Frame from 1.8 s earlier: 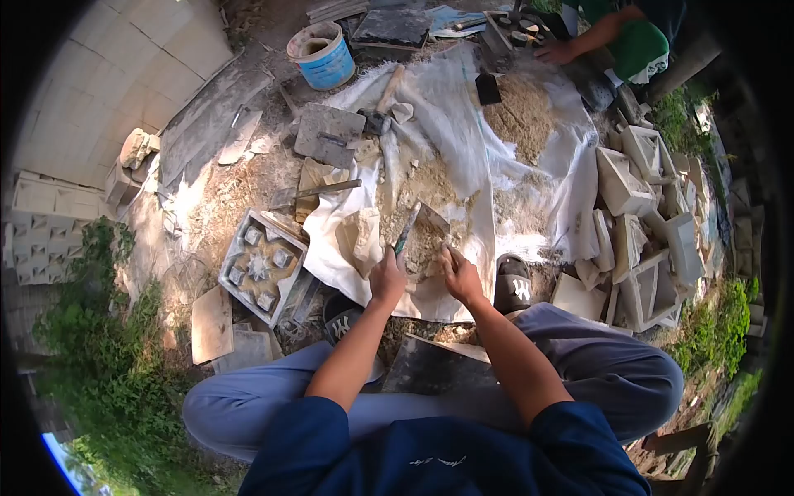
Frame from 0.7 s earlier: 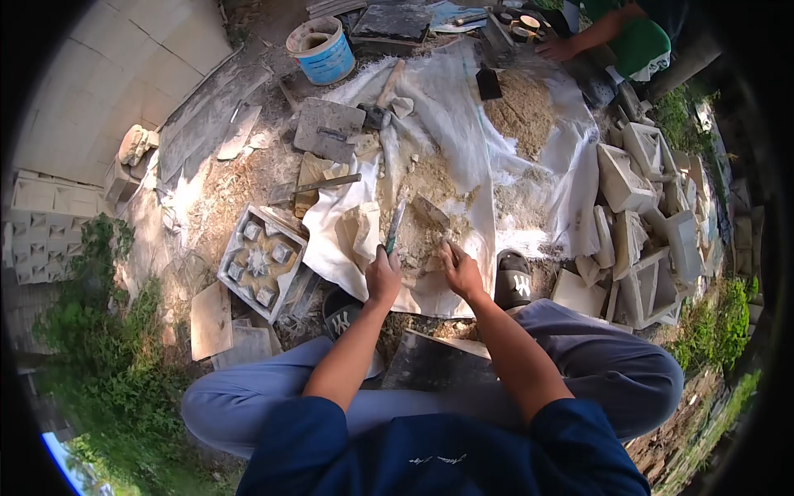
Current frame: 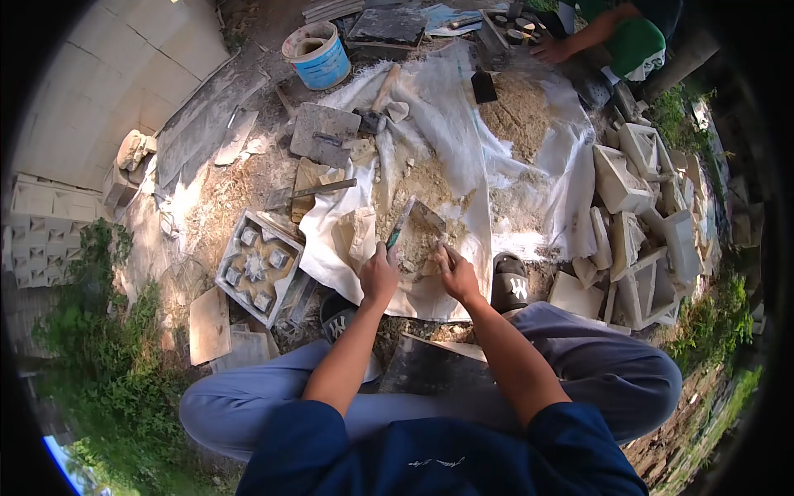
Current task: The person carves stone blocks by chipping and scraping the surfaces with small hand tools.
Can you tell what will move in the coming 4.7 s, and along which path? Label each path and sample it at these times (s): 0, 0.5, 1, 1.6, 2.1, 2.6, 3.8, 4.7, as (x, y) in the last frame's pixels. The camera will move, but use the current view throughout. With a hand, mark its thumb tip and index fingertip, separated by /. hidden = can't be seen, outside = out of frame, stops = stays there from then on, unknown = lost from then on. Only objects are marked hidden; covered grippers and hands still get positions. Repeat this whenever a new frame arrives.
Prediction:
green-handled cleaver: (398, 227) (401, 236) (402, 232) (400, 242) (399, 234) (408, 234) (412, 254) (403, 239)
left hand: (394, 250)/(384, 250) (394, 254)/(384, 253) (396, 256)/(385, 253) (394, 262)/(384, 266) (395, 260)/(387, 262) (404, 256)/(396, 258) (404, 272)/(393, 273) (398, 263)/(389, 268)

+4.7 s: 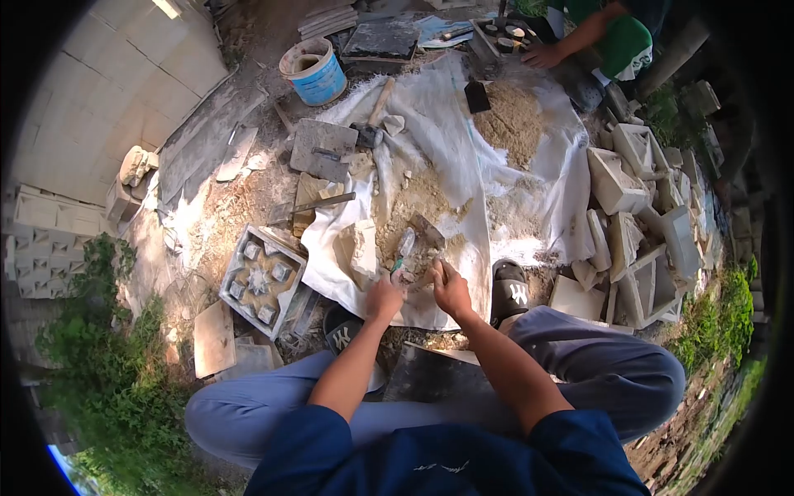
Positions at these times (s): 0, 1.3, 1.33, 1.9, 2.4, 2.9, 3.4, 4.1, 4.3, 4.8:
green-handled cleaver: (403, 250) (409, 252) (414, 259) (408, 244) (411, 268) (407, 249) stops

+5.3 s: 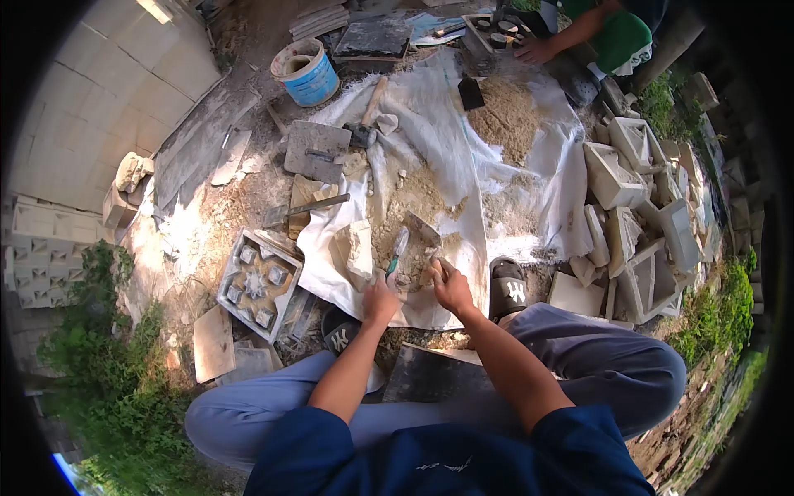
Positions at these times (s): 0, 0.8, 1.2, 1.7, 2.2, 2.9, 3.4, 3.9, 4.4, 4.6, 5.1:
green-handled cleaver: (397, 250) (399, 233) (397, 238) (403, 258) (374, 237) (400, 248) (404, 252) (399, 255) (393, 244) (395, 265) (387, 271)
small wooden-handled hoe: (428, 241) (429, 241) (428, 239) (432, 233) (434, 244) (427, 240) (425, 243) (425, 242) (425, 241) (424, 241) (412, 203)
left hand: (392, 276)/(384, 275) (398, 262)/(393, 266) (396, 265)/(388, 269) (398, 281)/(388, 284) (374, 262)/(371, 272) (397, 273)/(387, 277) (400, 277)/(393, 280) (394, 279)/(384, 283) (391, 272)/(384, 276) (390, 289)/(383, 295) (386, 295)/(384, 306)
right hand: (435, 266)/(439, 256) (434, 270)/(440, 262) (433, 268)/(438, 260) (440, 264)/(448, 254) (433, 273)/(438, 263) (430, 263)/(436, 257) (429, 272)/(434, 262) (429, 269)/(434, 258) (430, 270)/(435, 260) (434, 267)/(439, 256) (424, 224)/(424, 212)

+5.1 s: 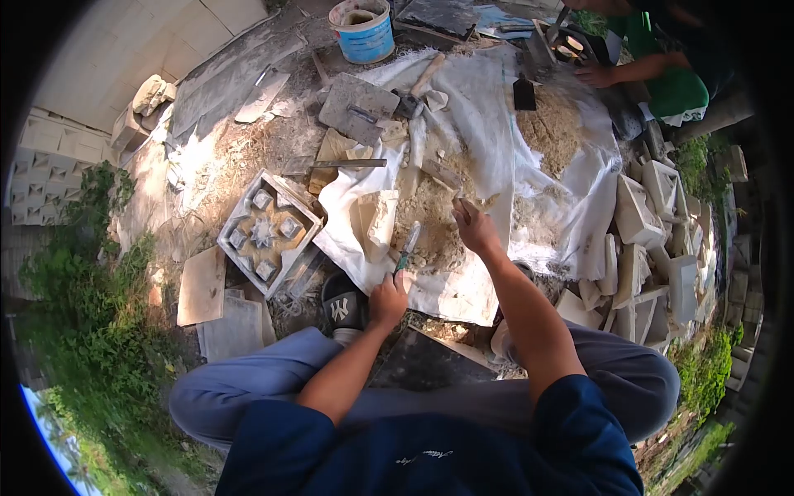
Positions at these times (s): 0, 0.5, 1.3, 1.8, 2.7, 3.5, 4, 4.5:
green-handled cleaver: (407, 249) (401, 238) (403, 231) (412, 222) (407, 223) (415, 221) (410, 227) (411, 216)
small wooden-handled hoe: (449, 186) (442, 219) stops
left hand: (401, 273)/(395, 283) (397, 266)/(392, 274) (403, 254)/(395, 259) (411, 250)/(402, 250) (405, 245)/(396, 251) (415, 247)/(406, 252) (407, 250)/(397, 258) (411, 243)/(401, 248)
right hand: (457, 211)/(459, 199) (460, 246)/(462, 234) stops

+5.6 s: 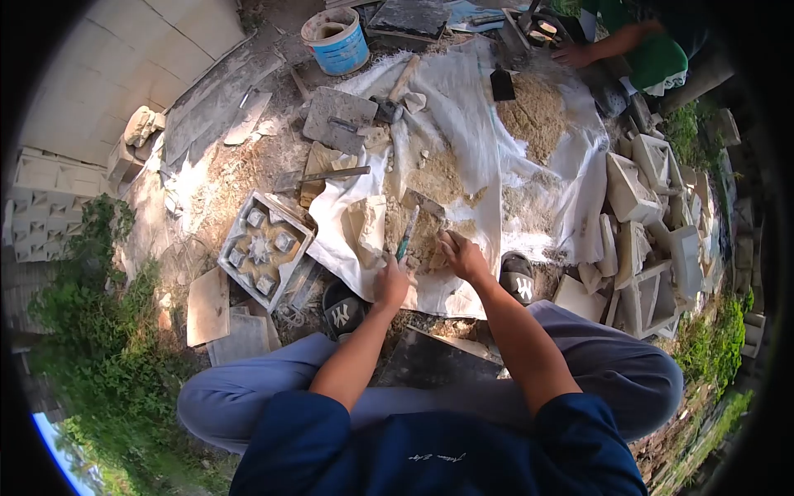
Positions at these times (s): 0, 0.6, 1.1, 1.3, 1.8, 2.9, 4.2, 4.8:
right hand: (443, 243)/(446, 232) (444, 243)/(447, 233) (442, 242)/(446, 231) (452, 242)/(456, 232) (437, 261)/(447, 251) (443, 254)/(450, 244) stops

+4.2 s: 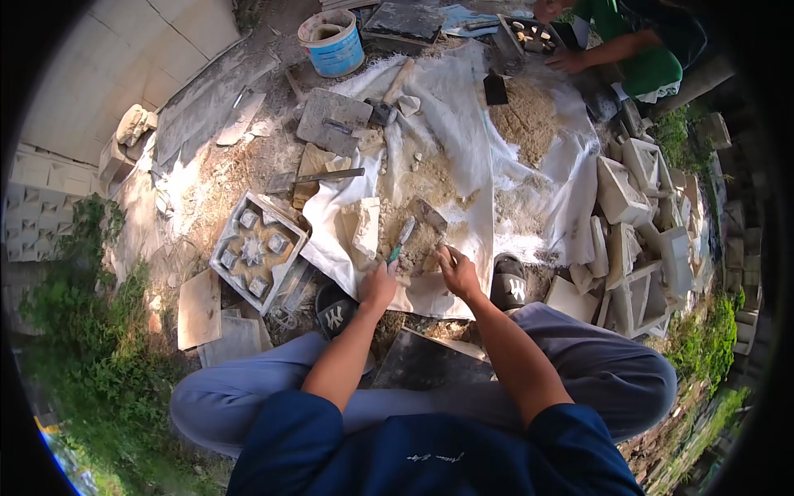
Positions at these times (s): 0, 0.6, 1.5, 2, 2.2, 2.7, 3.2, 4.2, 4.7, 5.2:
green-handled cleaver: (402, 241) (400, 243) (421, 234) (480, 212) (488, 213) (475, 212) (446, 251) (433, 227) (432, 226) (439, 218)
small wooden-handled hoe: (435, 228) (437, 227) (444, 217) (450, 223) (452, 221) (432, 200) (388, 228) (392, 222) stops
left hand: (394, 259)/(386, 264) (394, 267)/(384, 274) (407, 255)/(412, 257) (457, 272)/(443, 275) (469, 276)/(453, 274) (435, 256)/(417, 242) (393, 270)/(378, 258) (395, 257)/(382, 250) stops
right hand: (439, 255)/(445, 246) (440, 254)/(447, 249) (422, 235)/(416, 241) (487, 211)/(474, 214) (495, 211)/(482, 214) (478, 209)/(467, 214) (446, 256)/(441, 261) (441, 232)/(449, 245) (436, 236)/(447, 244) (440, 231)/(452, 238)

